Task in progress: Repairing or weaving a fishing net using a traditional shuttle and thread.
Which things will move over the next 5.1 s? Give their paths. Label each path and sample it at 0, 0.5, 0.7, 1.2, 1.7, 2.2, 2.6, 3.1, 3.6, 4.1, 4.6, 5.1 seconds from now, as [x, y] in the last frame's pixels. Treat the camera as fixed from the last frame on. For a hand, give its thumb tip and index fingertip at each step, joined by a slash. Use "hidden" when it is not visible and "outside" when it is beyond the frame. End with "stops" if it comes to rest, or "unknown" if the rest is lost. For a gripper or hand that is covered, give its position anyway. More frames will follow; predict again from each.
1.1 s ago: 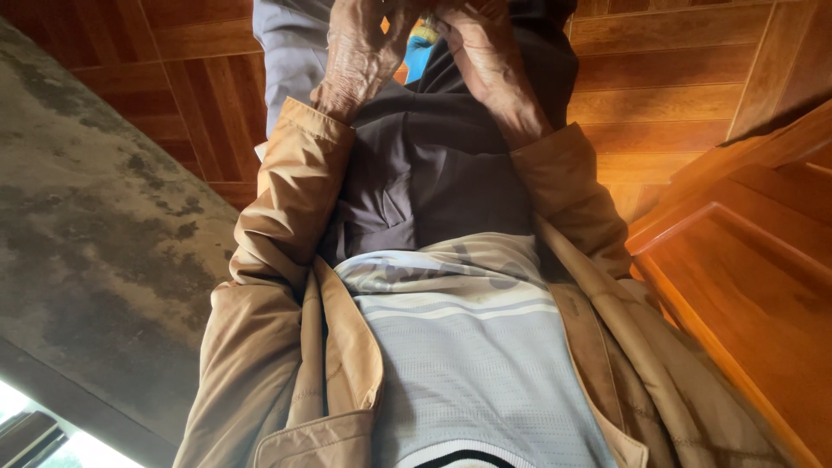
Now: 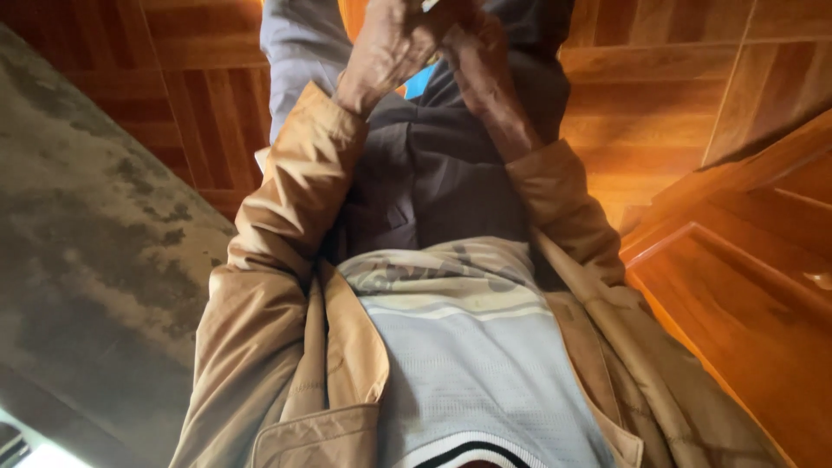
small cream mesh fishing net: hidden [396, 3] [416, 4] [421, 21] stops
thin netting shuttle with thread: hidden hidden [569, 1] [356, 61] [407, 35] hidden hidden hidden hidden [408, 24] [456, 84] [437, 49]
left hand: [429, 0]/[441, 4] [469, 4]/outside [479, 86]/[492, 28] [334, 20]/[346, 26] [404, 44]/[410, 42] [418, 34]/[424, 35] [418, 29]/[428, 33] [406, 27]/[409, 15] [402, 25]/[402, 14] [409, 43]/[412, 40] [454, 96]/[457, 90] [437, 82]/[440, 68]
right hand: [440, 24]/[448, 30] [440, 17]/[454, 37] [541, 13]/outside [437, 12]/[443, 29] [439, 9]/[440, 28] [435, 13]/[439, 24] [430, 9]/[437, 24] [429, 10]/[437, 19] [428, 9]/[437, 20] [434, 8]/[438, 17] [438, 9]/[447, 29] [438, 16]/[447, 24]

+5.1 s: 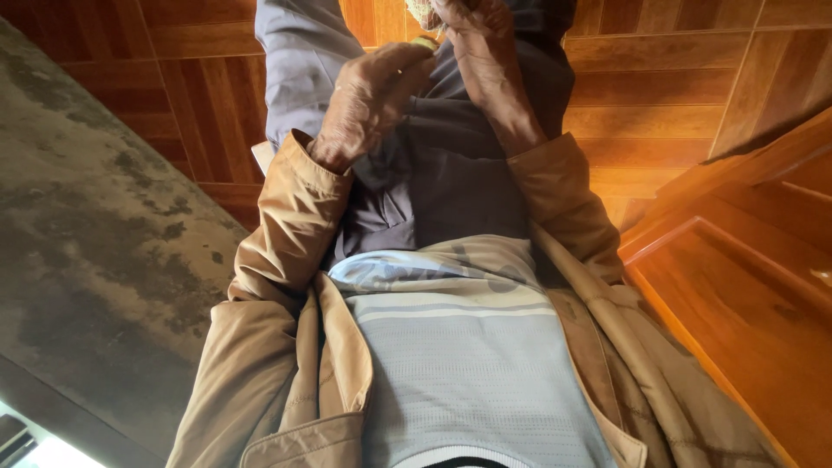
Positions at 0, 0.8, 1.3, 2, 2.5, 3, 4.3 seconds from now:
small cream mesh fishing net: [421, 12] [426, 13] [424, 13] [428, 9] [431, 11] [436, 12] [442, 14]
thin netting shuttle with thread: [437, 38] [474, 97] [481, 97] [451, 83] [453, 85] [437, 74] hidden
left hand: [437, 73]/[440, 58] [469, 109]/[468, 102] [474, 110]/[474, 103] [453, 96]/[451, 86] [450, 96]/[446, 92] [449, 91]/[440, 74] [440, 80]/[438, 75]
right hand: [438, 3]/[447, 11] [440, 0]/outside [453, 17]/outside outside outside outside outside

